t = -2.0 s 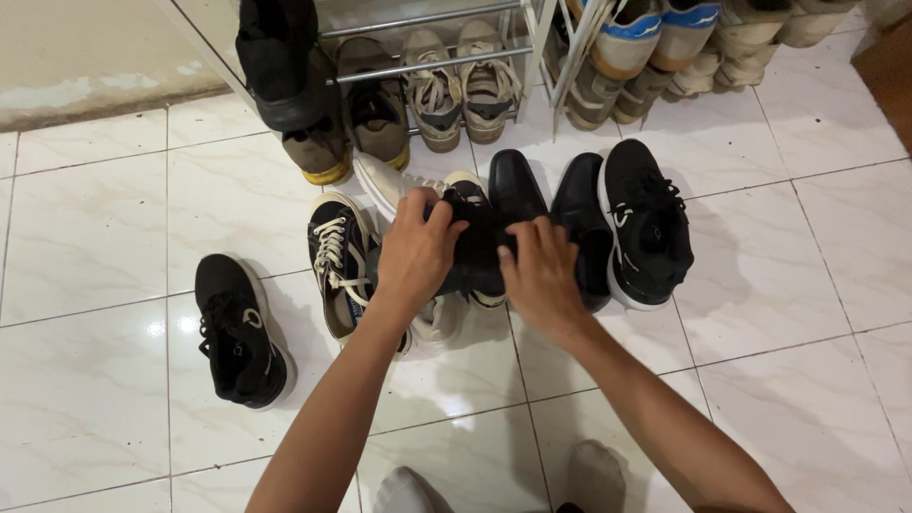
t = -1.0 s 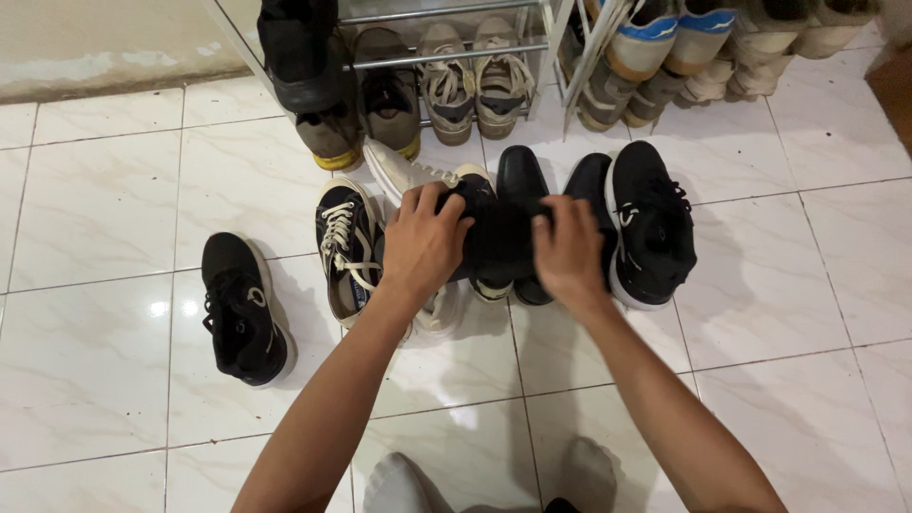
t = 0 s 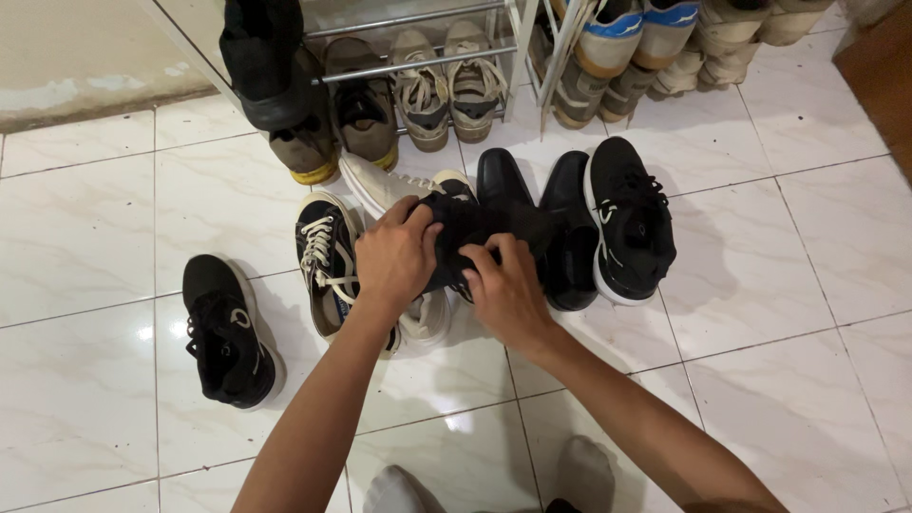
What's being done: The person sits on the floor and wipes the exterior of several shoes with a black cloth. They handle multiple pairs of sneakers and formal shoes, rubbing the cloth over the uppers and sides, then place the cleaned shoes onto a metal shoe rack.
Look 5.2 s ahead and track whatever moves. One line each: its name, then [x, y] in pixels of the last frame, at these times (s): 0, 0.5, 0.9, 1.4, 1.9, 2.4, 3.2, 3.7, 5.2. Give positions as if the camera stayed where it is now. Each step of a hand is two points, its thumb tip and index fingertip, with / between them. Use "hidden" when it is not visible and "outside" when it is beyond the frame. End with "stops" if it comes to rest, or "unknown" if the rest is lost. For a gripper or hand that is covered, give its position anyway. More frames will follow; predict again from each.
small black wiping cloth: [482, 248] [538, 236] [495, 254] [519, 230] [526, 227] [482, 243] [489, 239] [513, 243] [537, 231]
left hand: [436, 224]/[428, 219] [444, 228]/[436, 221] [439, 226]/[431, 220] [455, 230]/[439, 188] [453, 229]/[439, 216] [444, 226]/[431, 222] [447, 234]/[433, 233] [446, 228]/[431, 229] [438, 226]/[425, 228]
right hand: [467, 273]/[463, 251] [534, 239]/[534, 229] [490, 268]/[495, 243] [514, 236]/[521, 212] [529, 235]/[530, 211] [470, 266]/[468, 238] [474, 261]/[481, 233] [510, 256]/[510, 237] [528, 241]/[537, 216]

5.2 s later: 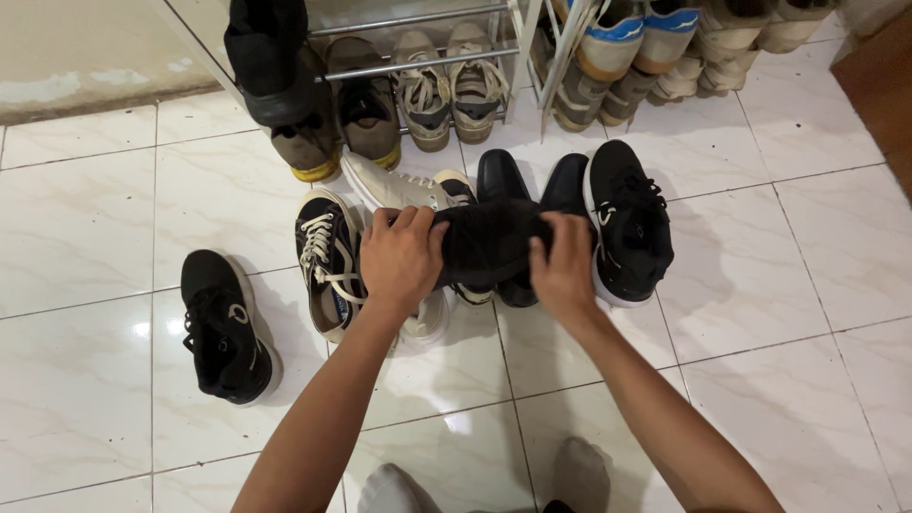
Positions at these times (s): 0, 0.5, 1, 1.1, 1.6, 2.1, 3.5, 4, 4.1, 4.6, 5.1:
small black wiping cloth: [542, 231] [541, 231] [521, 245] [512, 260] [560, 236] [539, 230] [502, 237] [562, 208] [516, 223] [546, 228] [485, 240]
left hand: [443, 223]/[430, 225] [448, 229]/[434, 227] [458, 234]/[445, 230] [457, 235]/[445, 233] [455, 235]/[443, 235] [455, 259]/[444, 251] [429, 294]/[449, 253] [463, 302]/[434, 221] [447, 261]/[439, 214] [438, 248]/[437, 210] [444, 240]/[432, 213]
right hand: [532, 240]/[542, 215] [542, 242]/[541, 218] [516, 252]/[517, 231] [506, 262]/[509, 242] [554, 234]/[560, 213] [537, 240]/[536, 215] [494, 245]/[495, 220] [554, 213]/[563, 194] [513, 225]/[521, 203] [542, 242]/[536, 226] [485, 251]/[483, 229]

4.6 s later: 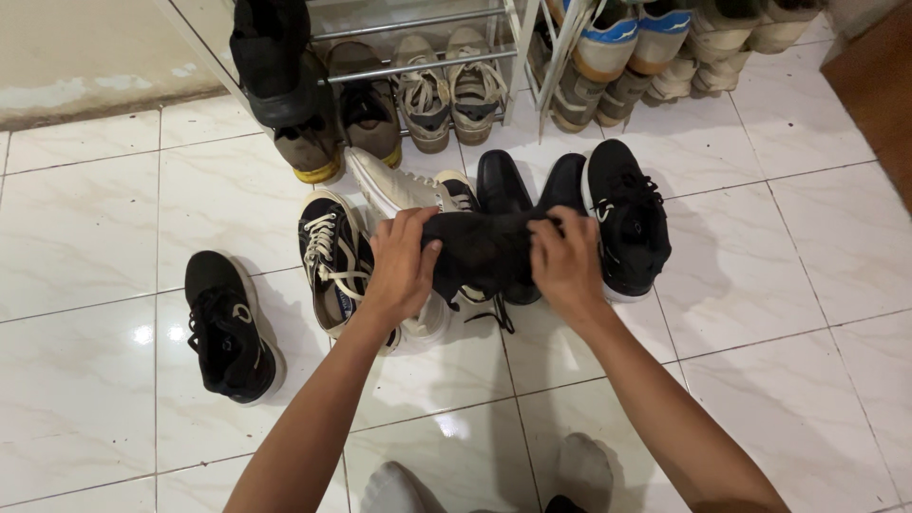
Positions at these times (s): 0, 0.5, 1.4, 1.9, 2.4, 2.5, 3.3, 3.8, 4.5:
small black wiping cloth: [542, 227] [482, 238] [495, 233] [521, 231] [523, 232] [543, 229] [536, 227] [496, 233] [563, 223]
left hand: [435, 247]/[434, 210] [441, 239]/[429, 213] [441, 233]/[432, 213] [440, 224]/[430, 206] [440, 230]/[432, 211] [440, 227]/[432, 208] [442, 226]/[436, 210] [444, 229]/[437, 209] [449, 227]/[445, 192]
right hand: [538, 240]/[532, 225] [482, 249]/[480, 228] [482, 251]/[479, 228] [517, 238]/[516, 222] [511, 247]/[509, 231] [537, 238]/[536, 224] [529, 239]/[527, 227] [492, 240]/[492, 232] [551, 218]/[556, 210]

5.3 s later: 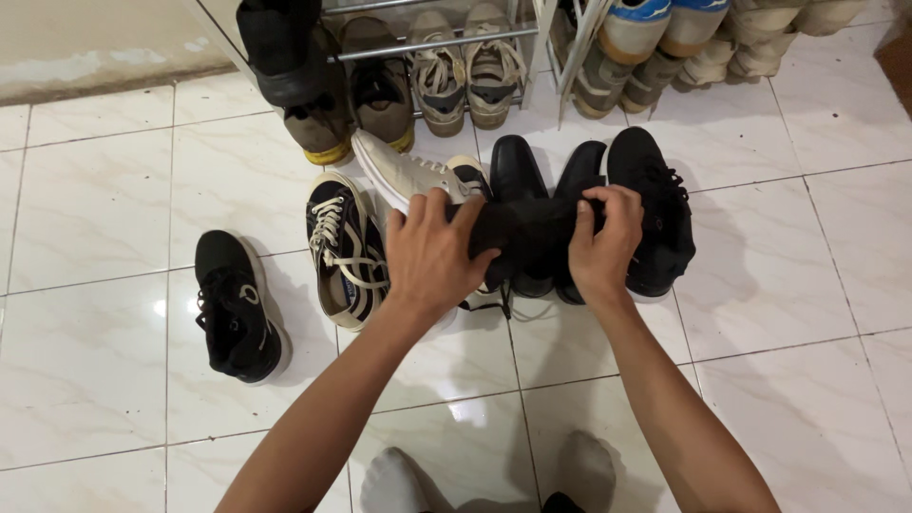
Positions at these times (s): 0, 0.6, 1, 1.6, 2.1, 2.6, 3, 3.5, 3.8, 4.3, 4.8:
black lace-up shoe: [506, 239] [491, 234] [491, 226] [491, 225] [470, 226] [487, 231] [485, 230] [470, 225] [487, 226] [469, 227] [490, 223]
small black wiping cloth: [594, 211] [554, 213] [557, 217] [583, 208] [498, 224] [552, 213] [519, 220] [490, 229] [556, 212] [483, 220] [568, 207]
left hand: [493, 255]/[478, 198] [470, 252]/[438, 202] [470, 244]/[437, 196] [467, 244]/[435, 195] [464, 246]/[439, 198] [472, 245]/[440, 199] [467, 249]/[438, 198] [462, 246]/[439, 200] [467, 244]/[436, 194] [469, 250]/[447, 199] [467, 245]/[438, 192]
right hand: [582, 203]/[587, 195] [551, 216]/[552, 203] [543, 214]/[552, 195] [571, 208]/[582, 188] [477, 246]/[474, 224] [539, 216]/[549, 195] [517, 234]/[515, 216] [481, 243]/[481, 222] [552, 210]/[559, 190] [485, 234]/[483, 208] [558, 209]/[565, 187]

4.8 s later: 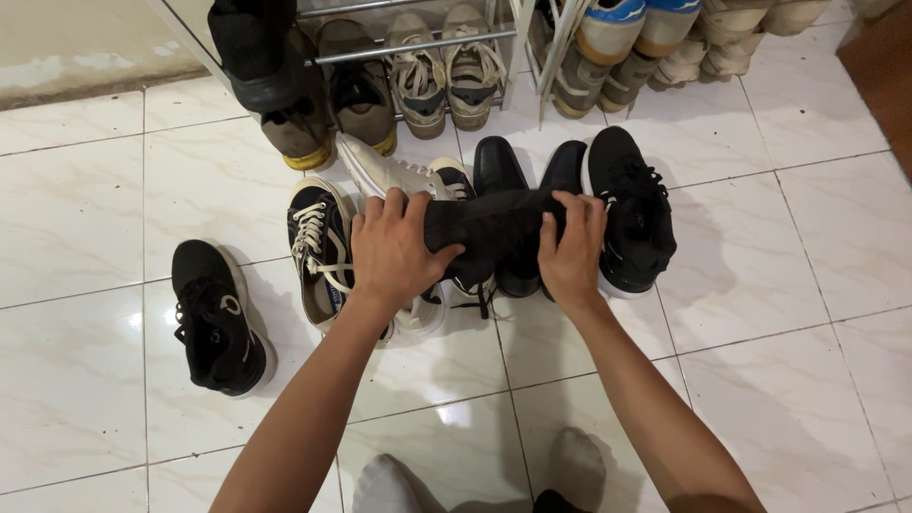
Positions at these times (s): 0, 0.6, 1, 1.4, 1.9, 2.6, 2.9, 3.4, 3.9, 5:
black lace-up shoe: [479, 229] [455, 259] [469, 254] [460, 259] [472, 250] [471, 254] [418, 269] [415, 267] [423, 269] [406, 264]
small black wiping cloth: [557, 212] [519, 237] [529, 230] [503, 245] [510, 257] [528, 254] [496, 215] [374, 232] [374, 251] [349, 259]
left hand: [456, 252]/[426, 199] [425, 247]/[392, 227] [478, 293]/[457, 245] [447, 254]/[440, 242] [468, 238]/[460, 229] [469, 252]/[454, 226] [496, 241]/[475, 199] [388, 244]/[361, 207] [397, 270]/[380, 239] [361, 276]/[341, 246]
right hand: [547, 214]/[553, 192] [512, 238]/[515, 216] [521, 230]/[527, 208] [497, 246]/[501, 222] [504, 264]/[515, 238] [525, 266]/[536, 238] [513, 221]/[527, 204] [422, 292]/[421, 226] [445, 251]/[440, 234] [430, 242]/[433, 231]

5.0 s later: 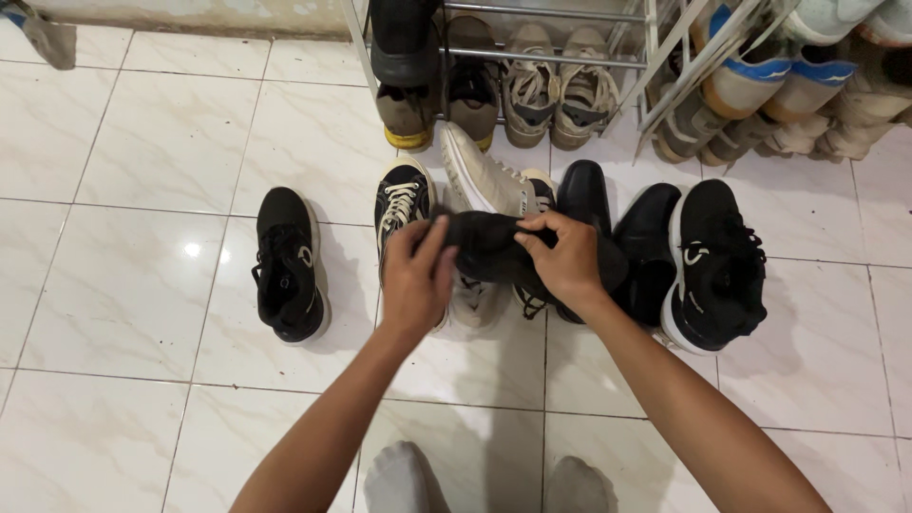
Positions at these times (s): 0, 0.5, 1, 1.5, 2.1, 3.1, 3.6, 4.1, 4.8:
black lace-up shoe: [499, 249] [497, 247] [509, 248] [529, 251] [524, 242] [547, 253] [550, 261] [542, 261] [547, 248]
small black wiping cloth: [447, 231] [456, 228] [492, 217] [508, 227] [484, 235] [587, 224] [586, 230] [609, 234] [531, 250]
left hand: [453, 250]/[443, 217] [458, 249]/[464, 220] [489, 232]/[495, 208] [508, 258]/[509, 229] [487, 258]/[481, 231] [531, 265]/[532, 238] [537, 269]/[534, 221] [516, 248]/[492, 223] [493, 244]/[492, 239]
right hand: [520, 235]/[525, 225] [515, 238]/[519, 230] [515, 240]/[518, 233] [532, 223]/[531, 213] [520, 257]/[534, 201] [571, 235]/[597, 210] [575, 227]/[579, 215] [610, 212]/[620, 186] [518, 286]/[517, 245]

